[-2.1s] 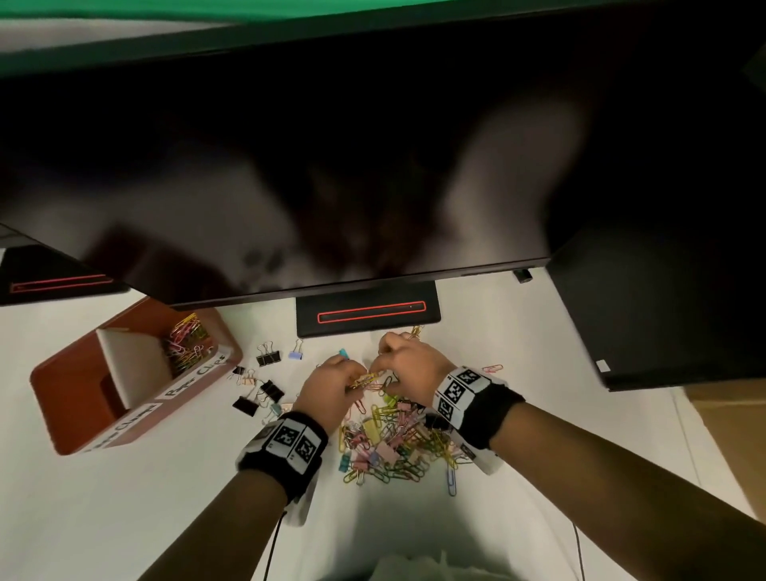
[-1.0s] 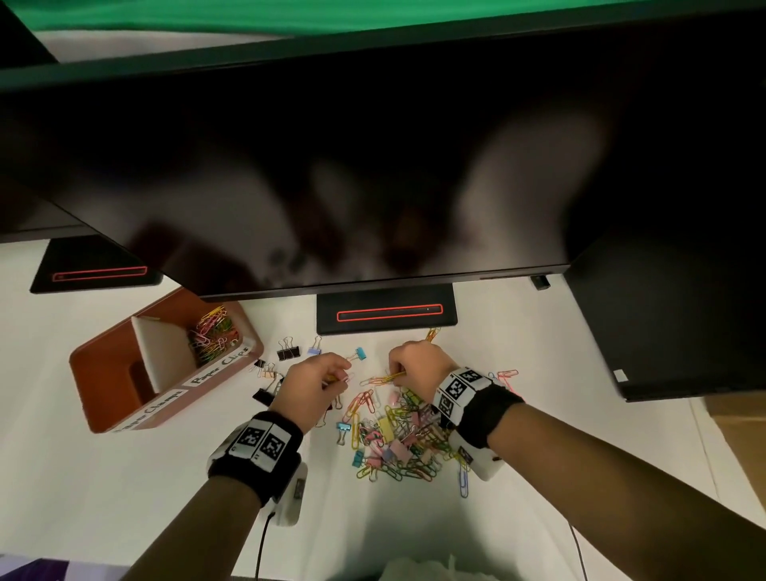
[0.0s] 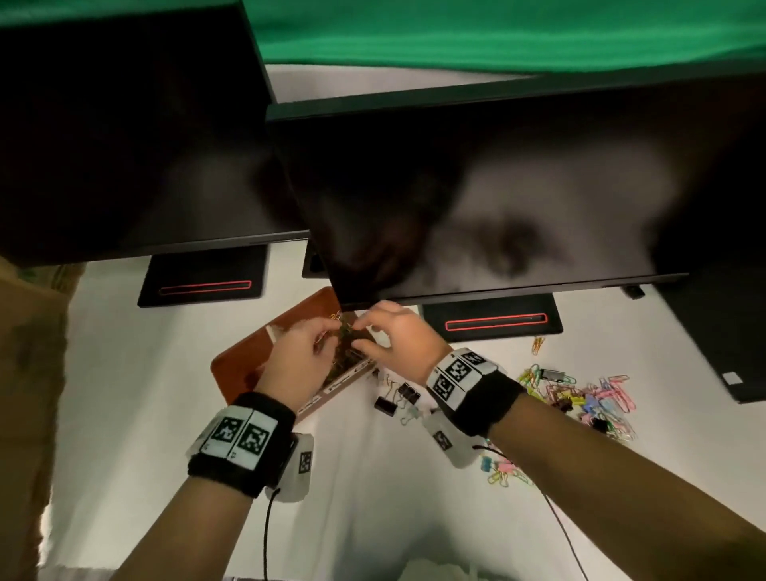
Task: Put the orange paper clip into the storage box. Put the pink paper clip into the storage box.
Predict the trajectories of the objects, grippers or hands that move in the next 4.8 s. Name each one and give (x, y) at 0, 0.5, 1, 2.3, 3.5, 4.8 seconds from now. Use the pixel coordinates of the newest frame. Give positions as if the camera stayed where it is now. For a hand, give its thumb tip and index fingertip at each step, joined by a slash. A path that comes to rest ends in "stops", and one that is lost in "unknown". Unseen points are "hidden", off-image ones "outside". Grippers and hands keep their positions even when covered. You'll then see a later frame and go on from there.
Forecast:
light green paper clip: hidden hidden (514, 376) (406, 333) hidden hidden
left hand: (333, 336)/(342, 323) (487, 388)/(494, 371) (493, 411)/(494, 376) (377, 345)/(376, 343) (328, 393)/(314, 403) (351, 397)/(347, 400)
right hand: (355, 343)/(355, 329) (536, 355)/(533, 346) (515, 369)/(502, 351) (420, 340)/(416, 332) (333, 356)/(332, 356) (397, 417)/(393, 402)

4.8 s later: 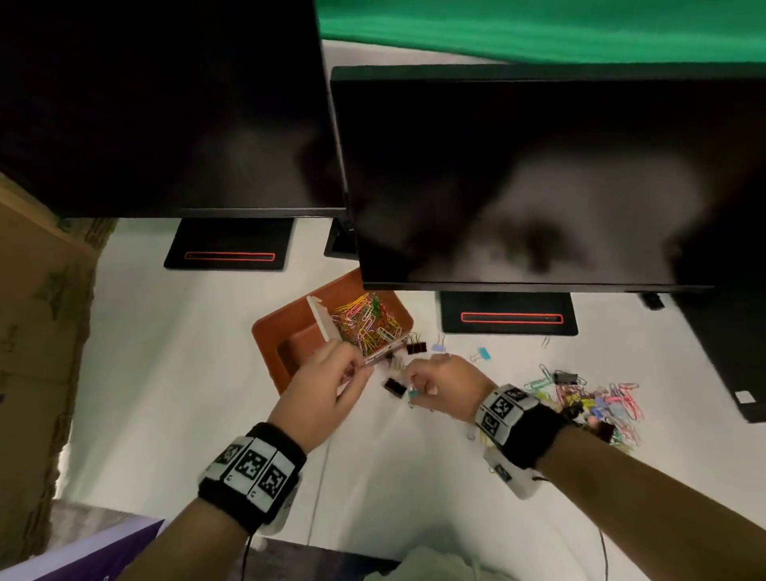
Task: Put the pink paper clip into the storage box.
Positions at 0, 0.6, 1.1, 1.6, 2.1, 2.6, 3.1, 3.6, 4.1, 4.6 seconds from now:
green paper clip: hidden hidden hidden (542, 381) (514, 382) (515, 383) (487, 370) (480, 395) (487, 395) (418, 343)
green paper clip: hidden hidden hidden hidden (573, 379) (597, 362) (623, 394) (611, 385) (619, 385) (477, 324)
teal binder clip: (414, 394) (403, 405) (394, 415) stops
left hand: (368, 369)/(364, 372) (514, 389)/(526, 365) (545, 382)/(553, 368) (536, 375)/(539, 374) (510, 384)/(513, 373) (513, 379)/(512, 378) (492, 373)/(490, 369) (483, 395)/(476, 391) (481, 391)/(480, 392) (433, 352)/(430, 348)
right hand: (407, 397)/(404, 383) (571, 360)/(543, 342) (587, 366)/(552, 351) (582, 380)/(564, 368) (588, 379)/(572, 372) (606, 369)/(599, 364) (630, 409)/(623, 390) (614, 392)/(607, 383) (620, 391)/(612, 386) (483, 330)/(476, 326)

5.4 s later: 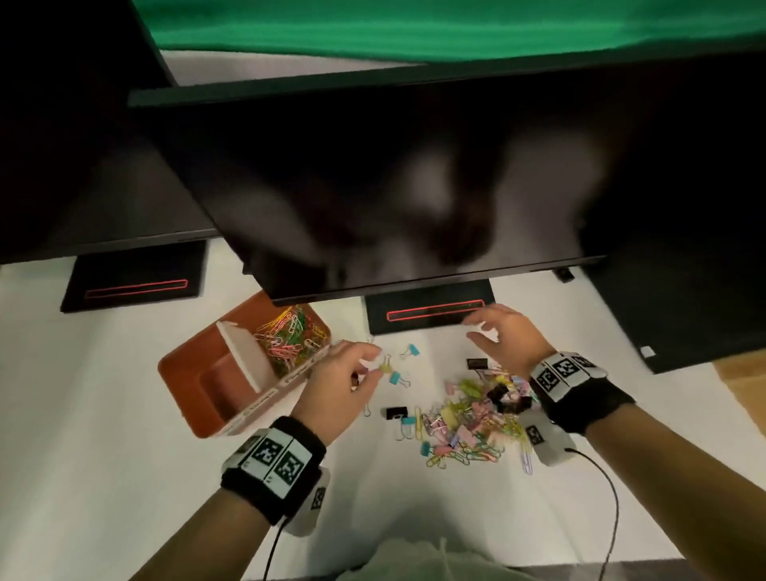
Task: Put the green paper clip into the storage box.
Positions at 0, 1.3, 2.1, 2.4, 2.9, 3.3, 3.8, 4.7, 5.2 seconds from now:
pink paper clip: hidden (532, 367) (529, 368) (530, 351) (526, 349) (528, 353) (523, 358) (535, 353) (494, 350)
orange paper clip: hidden hidden hidden hidden hidden (477, 379) (480, 366) (463, 340) (400, 343)
black binder clip: (478, 363) (478, 363) (478, 363) (478, 363) (478, 363) (478, 363) (478, 363) (473, 329) (474, 334)
left hand: (378, 368)/(383, 350) (496, 366)/(498, 363) (476, 367)/(485, 356) (480, 363)/(477, 360) (465, 383)/(475, 368) (471, 374)/(469, 372) (479, 365)/(479, 363) (465, 335)/(460, 339) (399, 348)/(398, 353)
right hand: (468, 335)/(462, 324) (531, 369)/(527, 365) (543, 366)/(535, 365) (546, 349)/(539, 349) (543, 341)/(534, 340) (542, 345)/(532, 345) (538, 347)/(527, 346) (547, 347)/(537, 347) (505, 341)/(492, 340)

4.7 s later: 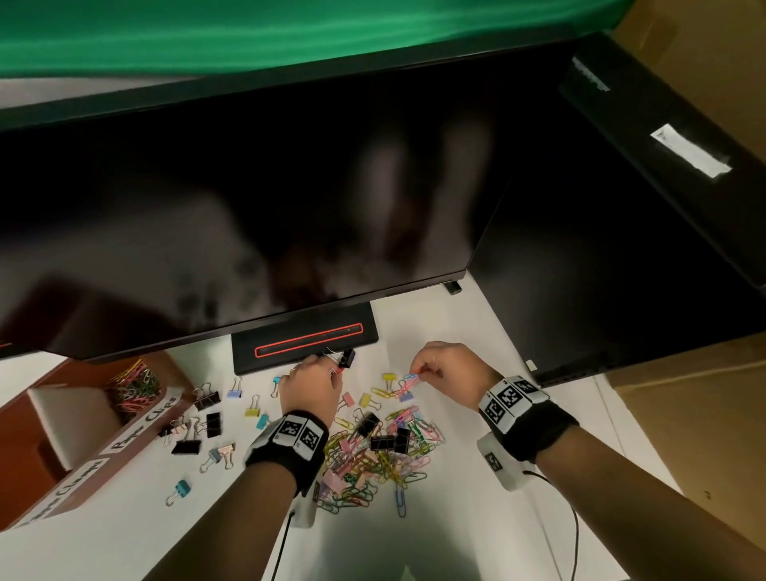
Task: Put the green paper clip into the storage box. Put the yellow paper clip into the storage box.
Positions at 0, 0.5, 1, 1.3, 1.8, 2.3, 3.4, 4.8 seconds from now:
pink paper clip: (408, 381) (349, 388) (90, 396) hidden hidden hidden hidden hidden
orange paper clip: (336, 371) (234, 394) (86, 402) hidden hidden hidden hidden hidden
lime green binder clip: (299, 382) (299, 382) (299, 382) (299, 382) (299, 382) (302, 391) (336, 374) (336, 374)
left hand: (337, 367)/(335, 370) (233, 401)/(231, 407) (85, 417)/(91, 400) (99, 435)/(106, 412) (282, 395)/(278, 382) (287, 389)/(290, 394) (300, 415)/(311, 402) (336, 439)/(343, 416)
right hand: (419, 374)/(411, 373) (359, 378)/(348, 376) (105, 378)/(92, 376) (132, 405)/(127, 381) (314, 387)/(306, 363) (304, 383)/(307, 378) (357, 371)/(346, 358) (420, 427)/(412, 404)

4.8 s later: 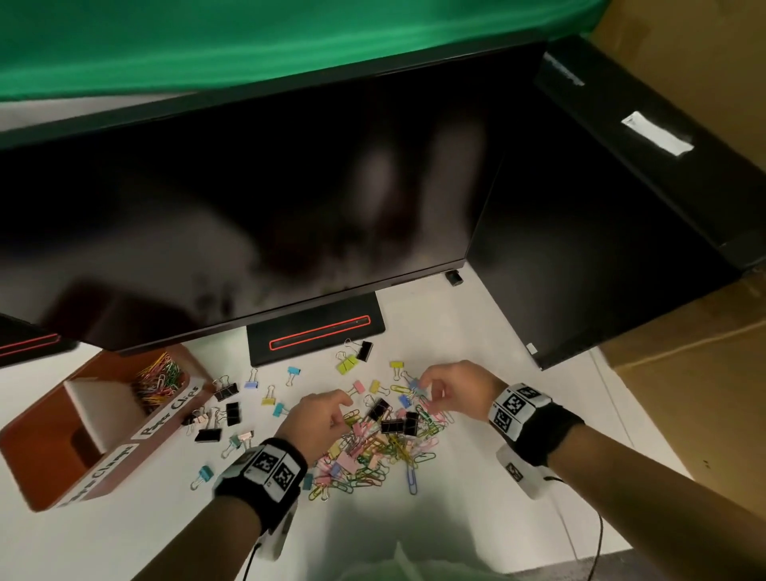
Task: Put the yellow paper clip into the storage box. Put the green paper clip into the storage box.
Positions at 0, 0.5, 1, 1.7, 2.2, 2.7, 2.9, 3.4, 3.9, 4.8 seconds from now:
yellow paper clip: hidden (354, 414) (339, 406) (63, 397) hidden hidden hidden hidden hidden hidden
pink paper clip: hidden (424, 401) (420, 395) (111, 376) hidden hidden hidden hidden hidden hidden
bunch of yellow and green paper clips: hidden hidden hidden hidden hidden hidden hidden (296, 450) (301, 446) (295, 469)
black binder clip: (283, 445) (283, 445) (283, 445) (283, 445) (283, 445) (276, 434) (267, 435) hidden hidden (253, 424)
left hand: (349, 422)/(354, 402) (350, 410)/(351, 407) (344, 410)/(345, 404) (75, 407)/(70, 402) (187, 449)/(194, 421) (262, 444)/(276, 424) (255, 434)/(269, 407) (302, 457)/(298, 433) (313, 448)/(302, 427) (296, 470)/(306, 451)
right hand: (427, 408)/(419, 388) (419, 406)/(420, 400) (420, 400)/(411, 398) (107, 384)/(99, 375) (250, 428)/(250, 405) (336, 456)/(327, 429) (346, 428)/(335, 406) (310, 449)/(308, 432) (330, 427)/(328, 422) (320, 422)/(315, 422)

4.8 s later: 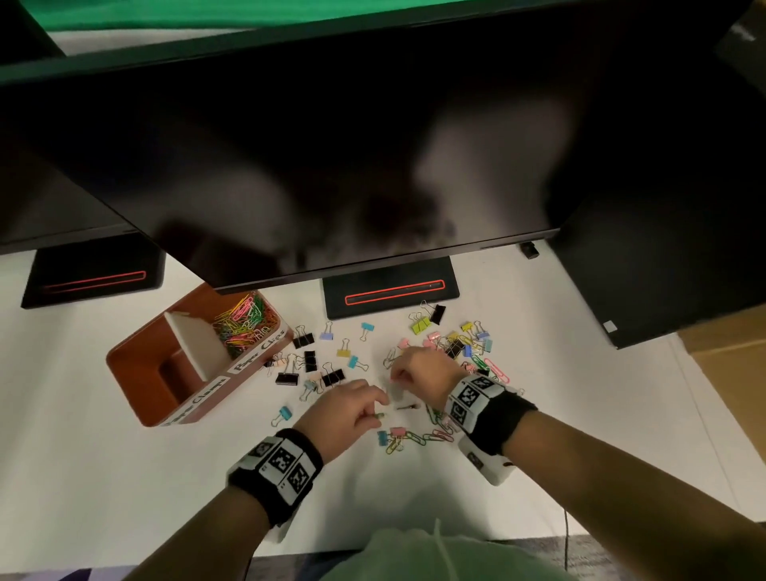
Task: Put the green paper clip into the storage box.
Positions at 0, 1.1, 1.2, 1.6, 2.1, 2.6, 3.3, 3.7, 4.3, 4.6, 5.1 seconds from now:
bunch of yellow and green paper clips: (378, 416) (398, 438) (402, 440) (402, 434) (385, 421) (204, 317) hidden hidden hidden hidden hidden
bunch of pink paper clips: hidden hidden hidden hidden (430, 416) (233, 307) hidden hidden hidden hidden hidden
left hand: (380, 416)/(388, 400) (397, 435)/(401, 415) (404, 440)/(406, 421) (397, 427)/(398, 421) (389, 419)/(388, 418) (207, 323)/(201, 327) (371, 394)/(367, 382) (389, 388)/(380, 382) (378, 363)/(387, 360) (393, 346)/(387, 343) (381, 338)/(381, 343)
right hand: (399, 376)/(391, 376) (430, 416)/(429, 416) (429, 417)/(428, 415) (433, 417)/(434, 417) (433, 413)/(431, 414) (235, 313)/(234, 307) (414, 393)/(412, 379) (421, 407)/(412, 378) (429, 387)/(419, 379) (433, 385)/(427, 385) (433, 385)/(428, 385)

